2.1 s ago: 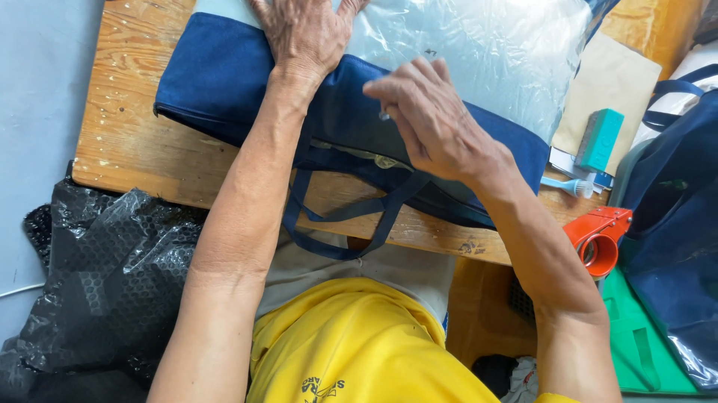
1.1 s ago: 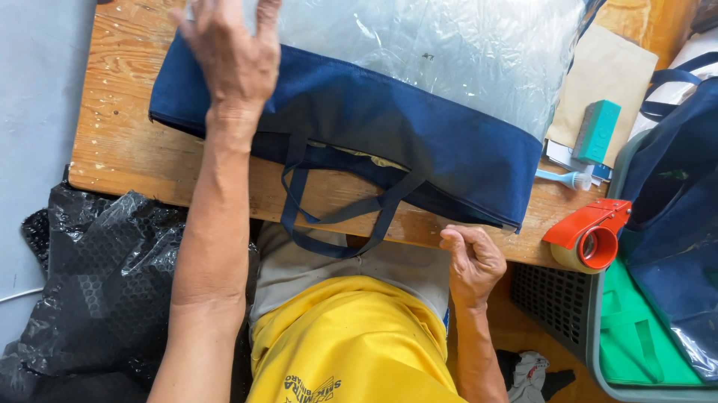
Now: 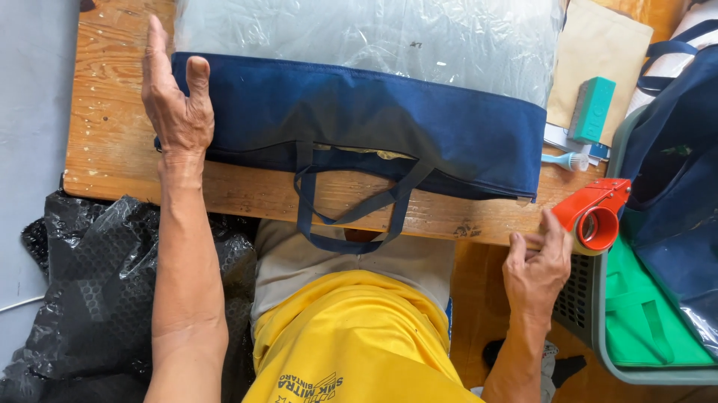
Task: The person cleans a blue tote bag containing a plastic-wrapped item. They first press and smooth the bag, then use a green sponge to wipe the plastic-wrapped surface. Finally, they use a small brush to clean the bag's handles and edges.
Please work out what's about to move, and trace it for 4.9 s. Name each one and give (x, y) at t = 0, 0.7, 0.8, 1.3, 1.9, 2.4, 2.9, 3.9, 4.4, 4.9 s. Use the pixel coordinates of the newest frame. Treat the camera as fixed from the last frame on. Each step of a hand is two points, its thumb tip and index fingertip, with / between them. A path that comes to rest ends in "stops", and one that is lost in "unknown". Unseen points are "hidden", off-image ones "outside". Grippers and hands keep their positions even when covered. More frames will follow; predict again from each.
blue tote bag with clear plastic panel: (368, 87) (366, 90) (364, 90) (361, 78) (369, 76) (363, 71) (367, 61) (370, 44) (369, 41) (366, 36)
left hand: (199, 65)/(152, 19) (173, 112)/(170, 87) (179, 113)/(164, 92) (252, 162)/(238, 156) (312, 207)/(330, 218) (276, 180)/(256, 165) (383, 11)/outside outside unknown
right hand: (518, 234)/(546, 208) (535, 191)/(531, 156) (529, 185)/(531, 158) (381, 207)/(393, 182) (340, 165)/(348, 170) (339, 232)/(349, 204) outside outside outside outside

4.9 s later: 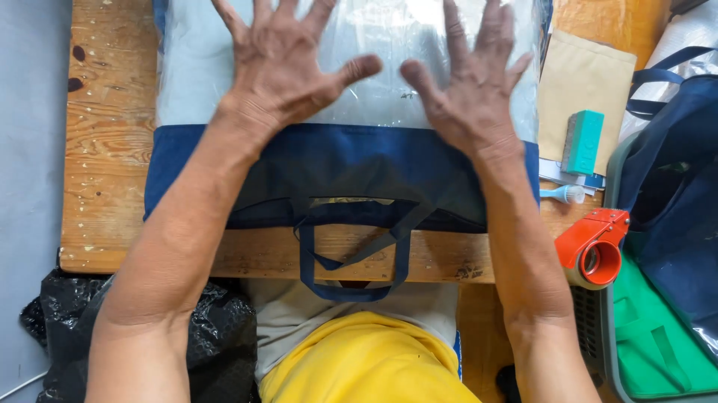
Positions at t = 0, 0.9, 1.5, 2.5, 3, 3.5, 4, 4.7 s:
blue tote bag with clear plastic panel: (348, 110) (349, 126) (347, 158) (351, 155) (349, 163) (349, 150) (351, 149) (359, 147)
left hand: (381, 66)/outside (302, 95)/(237, 11) (281, 199)/(234, 182) (297, 225)/(289, 204) (111, 224)/(130, 216) (149, 216)/(145, 212) (160, 221)/(154, 215) (163, 217)/(156, 215)
right hand: (407, 66)/outside (419, 115)/(472, 52) (386, 220)/(414, 189) (321, 235)/(324, 211) (199, 255)/(202, 253) (160, 225)/(153, 216) (155, 242)/(172, 239) (177, 232)/(181, 232)

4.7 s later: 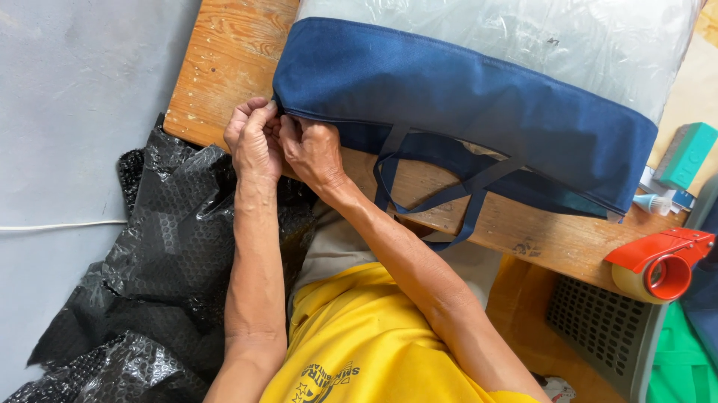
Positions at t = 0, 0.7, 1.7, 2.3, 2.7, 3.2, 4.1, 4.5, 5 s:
blue tote bag with clear plastic panel: (482, 84) (475, 91) (475, 84) (477, 86) (478, 78) (481, 76) (484, 79) (471, 84) (466, 92)
left hand: (272, 104)/(265, 102) (265, 89)/(257, 93) (341, 111)/(337, 118) (347, 116)/(347, 121) (352, 113)/(349, 122) (346, 117)/(344, 126) (346, 113)/(344, 122) (341, 108)/(340, 115) (338, 104)/(326, 115)
right hand: (285, 119)/(286, 122) (334, 136)/(332, 140) (449, 147)/(437, 148) (336, 133)/(352, 145) (346, 131)/(360, 157) (354, 127)/(351, 157) (368, 140)/(360, 157) (414, 153)/(406, 160) (465, 169)/(459, 171)

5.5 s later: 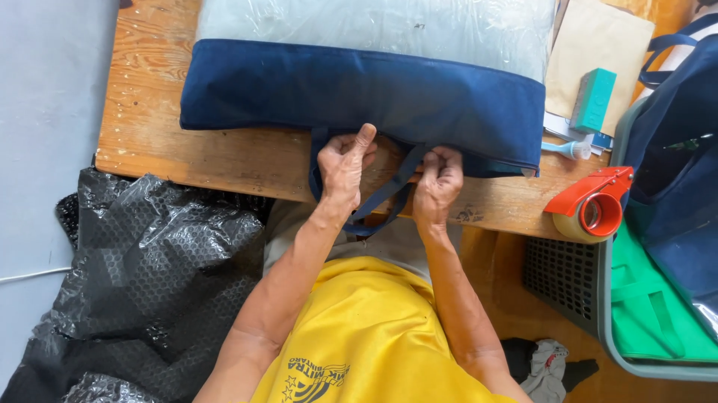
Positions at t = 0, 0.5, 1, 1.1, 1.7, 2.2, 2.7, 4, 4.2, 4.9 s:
left hand: (374, 125)/(364, 135) (376, 124)/(369, 137) (364, 125)/(362, 136) (363, 126)/(362, 136) (357, 125)/(358, 136) (411, 135)/(403, 143) (401, 138)/(398, 146) (436, 131)/(419, 141) (435, 129)/(419, 138) (433, 139)/(423, 146)
right hand: (434, 155)/(431, 152) (375, 131)/(376, 148) (393, 149)/(389, 154) (408, 157)/(404, 166) (447, 165)/(442, 171) (522, 178)/(542, 164) (535, 157)/(534, 170) (444, 146)/(450, 145) (443, 140)/(447, 144) (489, 169)/(486, 178)

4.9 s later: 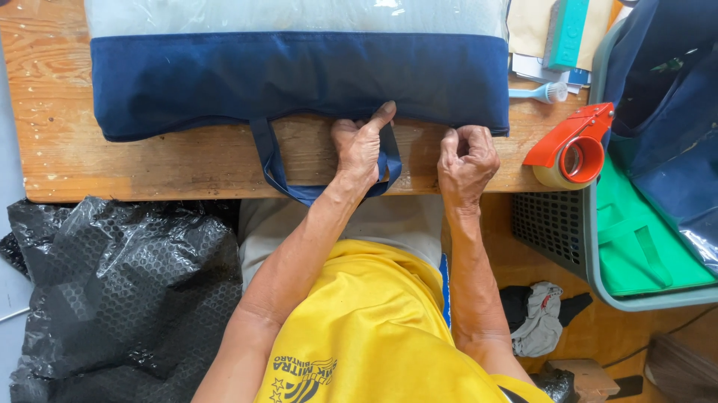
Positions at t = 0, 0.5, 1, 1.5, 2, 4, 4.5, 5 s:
blue tote bag with clear plastic panel: (300, 63) (298, 60) (290, 60) (289, 64) (297, 62) (274, 25) (283, 30) (284, 25)
green sponge block: (565, 34) (565, 34) (565, 34) (565, 34) (565, 34) hidden hidden outside
small light blue brush: (540, 93) (540, 93) (540, 93) (540, 93) (521, 74) (563, 72) stops
left hand: (393, 103)/(384, 112) (386, 107)/(379, 116) (376, 130)/(369, 140) (400, 154)/(390, 162) (321, 67)/outside (335, 72)/outside (337, 73)/outside (335, 55)/outside
right hand: (455, 129)/(454, 140) (512, 141)/(509, 150) (490, 114)/(499, 82) (494, 96)/(490, 79) (509, 82)/(512, 71) unknown

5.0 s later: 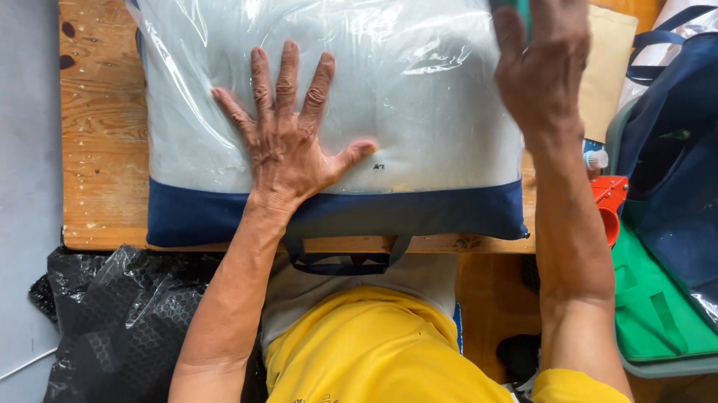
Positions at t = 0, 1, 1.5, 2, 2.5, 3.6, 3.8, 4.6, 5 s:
blue tote bag with clear plastic panel: (334, 121) (337, 115) (339, 117) (337, 128) (340, 138) (354, 137) (351, 134) (337, 132) (340, 118)
green sponge block: (513, 16) (526, 9) (492, 27) (523, 38) (386, 91) (412, 104) (493, 93) (531, 79) (468, 32)
left hand: (378, 148)/(328, 61) (377, 146)/(329, 58) (377, 143)/(328, 56) (380, 137)/(331, 54) (381, 135)/(325, 51) (374, 130)/(325, 48) (377, 130)/(329, 48) (382, 128)/(330, 43) (379, 129)/(329, 41)
right hand: (503, 11)/outside outside (489, 40)/outside (515, 48)/(532, 15) (373, 117)/(386, 72) (390, 120)/(413, 81) (475, 95)/(509, 63) (520, 76)/(554, 45) (455, 53)/(482, 15)

